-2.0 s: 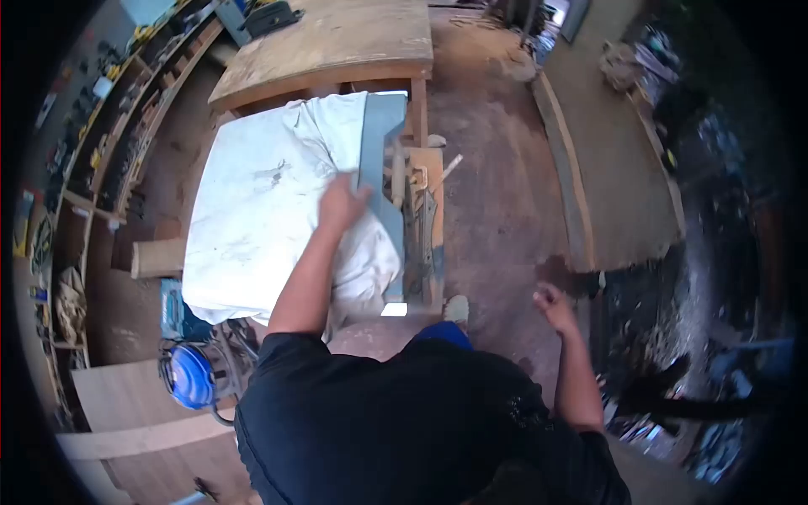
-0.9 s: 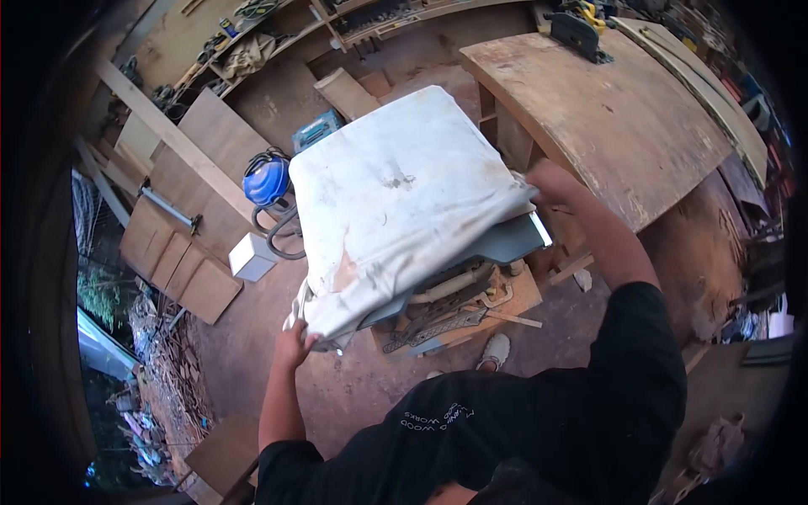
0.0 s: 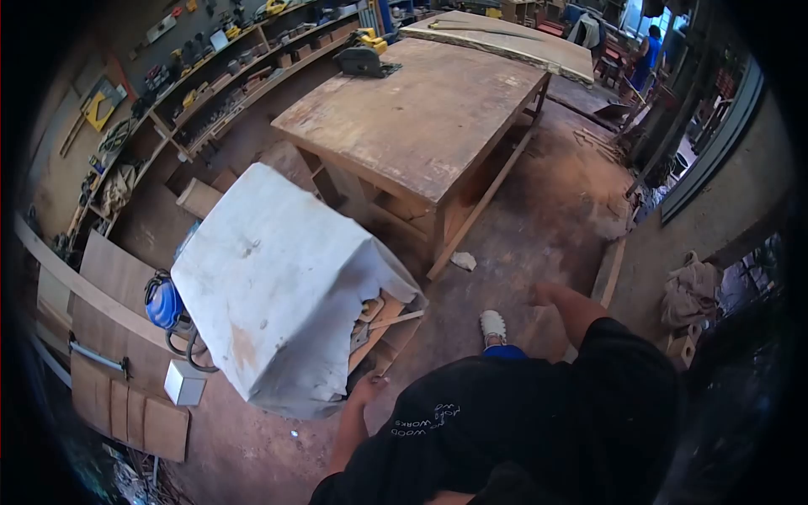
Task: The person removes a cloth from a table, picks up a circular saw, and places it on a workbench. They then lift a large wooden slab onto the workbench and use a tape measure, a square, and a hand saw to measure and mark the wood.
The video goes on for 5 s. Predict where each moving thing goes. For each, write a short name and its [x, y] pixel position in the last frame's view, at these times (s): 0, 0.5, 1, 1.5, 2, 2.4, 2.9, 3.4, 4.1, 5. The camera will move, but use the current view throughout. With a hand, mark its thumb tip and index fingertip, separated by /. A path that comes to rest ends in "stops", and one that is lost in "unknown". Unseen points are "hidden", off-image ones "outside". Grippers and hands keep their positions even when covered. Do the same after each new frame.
yellow and grey circular saw: [365, 54] [365, 54] [365, 54] [365, 54] [366, 58] [396, 59] [492, 64] [598, 92] [613, 128] [622, 135]
large live-edge wooden slab: [508, 42] [508, 42] [508, 42] [508, 42] [508, 42] [508, 42] [508, 42] [508, 42] [535, 51] [528, 59]
left hand: [387, 379]/[380, 373] [474, 232]/[465, 227] [447, 128]/[441, 122] [423, 113]/[408, 112] [422, 111]/[408, 111] [422, 108]/[409, 110] [422, 111]/[409, 111] [472, 93]/[468, 93] [575, 76]/[573, 90] [565, 75]/[561, 83]
right hand: [529, 306]/[528, 294] [586, 237]/[587, 238] [547, 136]/[544, 138] [415, 52]/[411, 49] [381, 43]/[378, 43] [410, 41]/[407, 40] [496, 40]/[492, 39] [600, 78]/[598, 77] [625, 124]/[627, 128] [631, 132]/[631, 133]

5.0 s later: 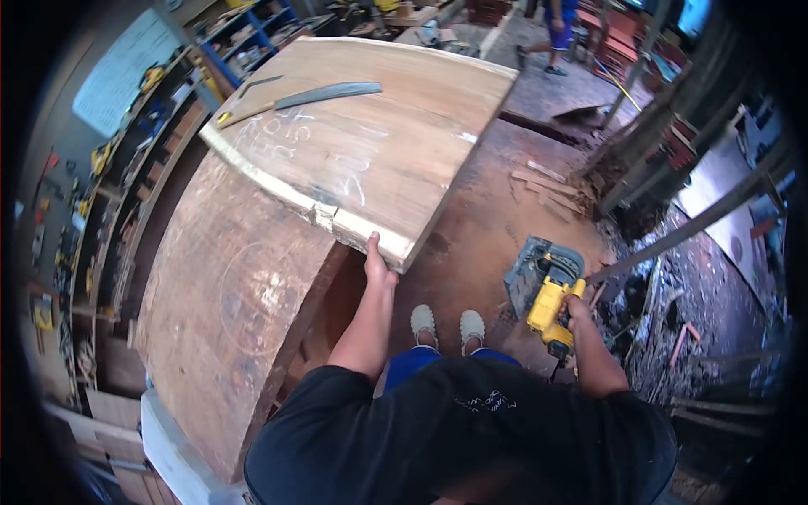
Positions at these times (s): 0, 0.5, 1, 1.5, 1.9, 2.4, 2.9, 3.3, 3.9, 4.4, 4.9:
yellow and grey circular saw: [547, 293] [558, 287] [576, 258] [581, 201] [570, 148] [544, 81] [487, 54] [451, 39] [403, 49] [386, 61] [386, 57]
large live-edge wooden slab: [360, 136] [355, 171] [368, 194] [352, 190] [352, 190] [352, 190] [352, 190] [352, 190] [323, 177] [330, 181] [278, 247]
left hand: [376, 233]/[382, 236] [334, 303]/[345, 300] [327, 346]/[339, 345] [362, 222]/[351, 226] [419, 179]/[382, 177] [418, 129]/[397, 134] [398, 58]/[384, 60] [372, 61]/[372, 66] [356, 57]/[362, 60] [353, 57]/[361, 59] [293, 95]/[299, 99]
right hand: [565, 296]/[565, 297] [576, 289]/[575, 292] [594, 257]/[593, 260] [598, 199]/[597, 202] [584, 142]/[584, 144] [551, 73]/[553, 74] [493, 45]/[495, 45] [458, 30]/[459, 29] [405, 38]/[407, 37] [387, 49]/[388, 48] [388, 46]/[388, 46]

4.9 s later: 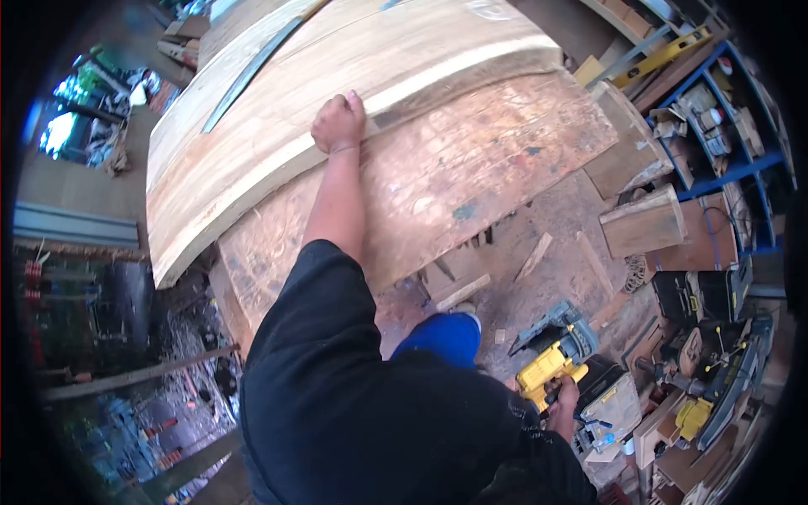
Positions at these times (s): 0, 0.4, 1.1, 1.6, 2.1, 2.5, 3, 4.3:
yellow and grey circular saw: [555, 356] [584, 371] [478, 207] [359, 162] stops
large live-edge wooden slab: [316, 88] [315, 57] stops
left hand: [352, 95]/[347, 109] [495, 134]/[486, 122] [358, 248]/[293, 223] [285, 206]/[276, 198] [232, 218]/[219, 201] [596, 85]/[575, 40] [536, 55]/[507, 35] outside
right hand: [563, 375]/[561, 376] [605, 397]/[603, 399] [498, 313]/[512, 264] [290, 221]/[317, 190] [533, 297]/[519, 249] [676, 230]/[670, 200] [681, 145]/[669, 123] outside

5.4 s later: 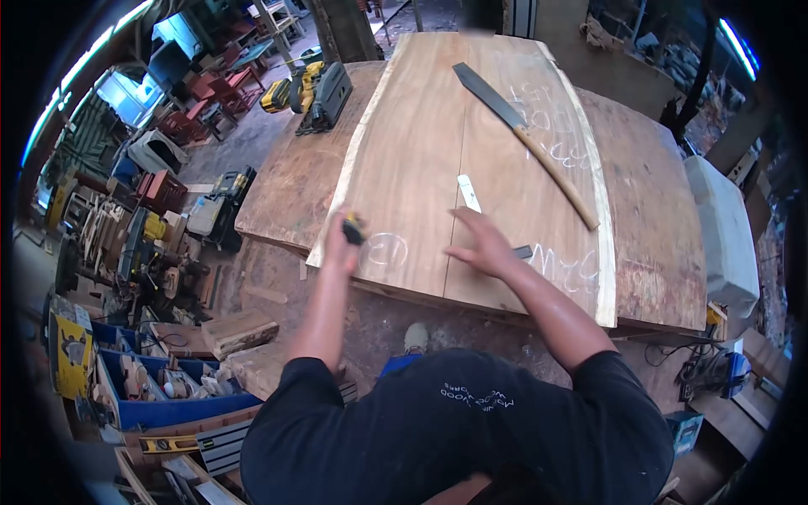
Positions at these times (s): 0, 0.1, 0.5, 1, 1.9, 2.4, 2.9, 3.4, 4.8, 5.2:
large live-edge wooden slab: [470, 164] [470, 164] [470, 164] [470, 164] [470, 164] [470, 164] [470, 164] [477, 176] [509, 183] [542, 182]
yellow tape measure: [353, 229] [303, 208] [295, 195] [289, 200] stops
metal try square: [472, 202] [479, 225] [495, 231] [381, 214] [259, 210] [264, 201] stops
long wooden-handled hand saw: [518, 129] [518, 129] [518, 129] [518, 129] [367, 145] [340, 143] stops
left hand: [341, 209]/[349, 205] [314, 206]/[312, 204] [302, 196]/[289, 186] [389, 218]/[402, 217] [254, 208]/[261, 209] [258, 202]/[257, 201] [281, 233]/[278, 228] [326, 229]/[324, 240] [393, 281]/[385, 289] [513, 318]/[493, 330]
right hand: [449, 252]/[456, 211] [479, 258]/[490, 221] [486, 268]/[493, 250] [414, 241]/[409, 215] [341, 184]/[353, 182] [301, 204]/[319, 201] [306, 206]/[316, 186] [611, 295]/[627, 306] [659, 266]/[663, 271] [685, 234]/[687, 235]

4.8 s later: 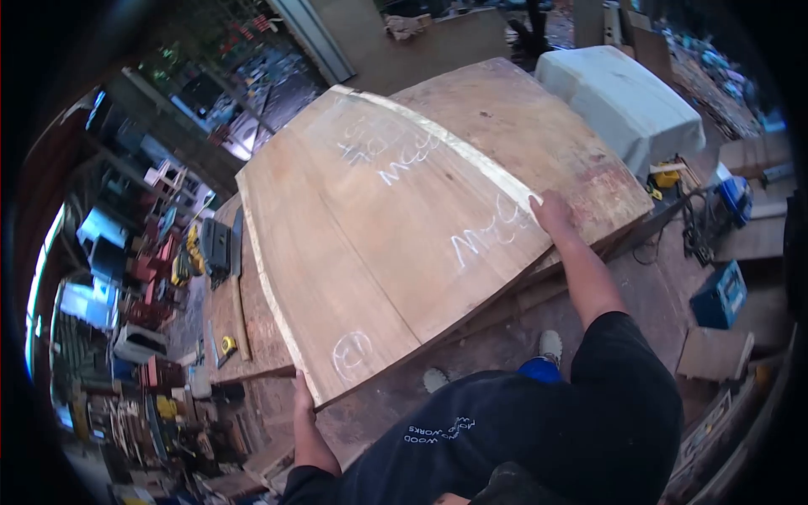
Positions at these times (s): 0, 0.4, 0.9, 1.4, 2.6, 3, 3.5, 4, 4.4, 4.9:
large live-edge wooden slab: [372, 227] [413, 200] [426, 203] [426, 216] [515, 221] [534, 231] [516, 256] [563, 234] [604, 208] [604, 208]
left hand: [299, 371]/[310, 378] [395, 353]/[402, 367] [394, 355]/[398, 367] [347, 372]/[353, 382] [453, 401]/[453, 406] [440, 410]/[438, 410] [349, 384]/[353, 389] [444, 398]/[441, 404] [545, 382]/[531, 401] [516, 386]/[505, 404]
right hand: [533, 199]/[545, 198] [560, 139]/[567, 137] [566, 143]/[578, 143] [598, 207]/[613, 203] [657, 191]/[658, 204] [674, 215]/[670, 232] [663, 352]/[659, 360] [702, 272]/[702, 285] [714, 217]/[710, 231] [719, 234]/[715, 245]

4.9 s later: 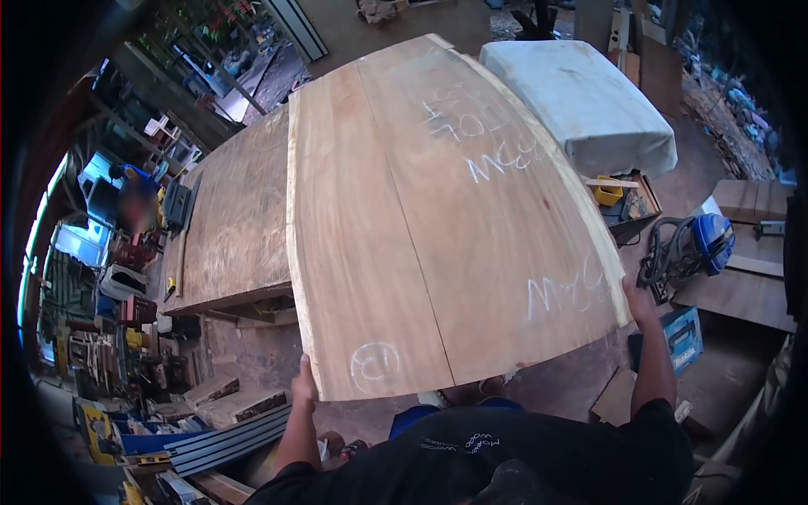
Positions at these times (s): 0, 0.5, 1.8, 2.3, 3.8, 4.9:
large live-edge wooden slab: [436, 215] [435, 207] [454, 184] [460, 194] [408, 156] [408, 156]
left hand: [303, 356]/[312, 372] [277, 322]/[284, 333] [343, 321]/[331, 344] [341, 323]/[334, 338] unknown
right hand: [625, 277]/[625, 290] [599, 326]/[598, 338] [644, 250]/[638, 266] [643, 254]/[641, 265] [717, 172]/[712, 177] [672, 99]/[673, 104]

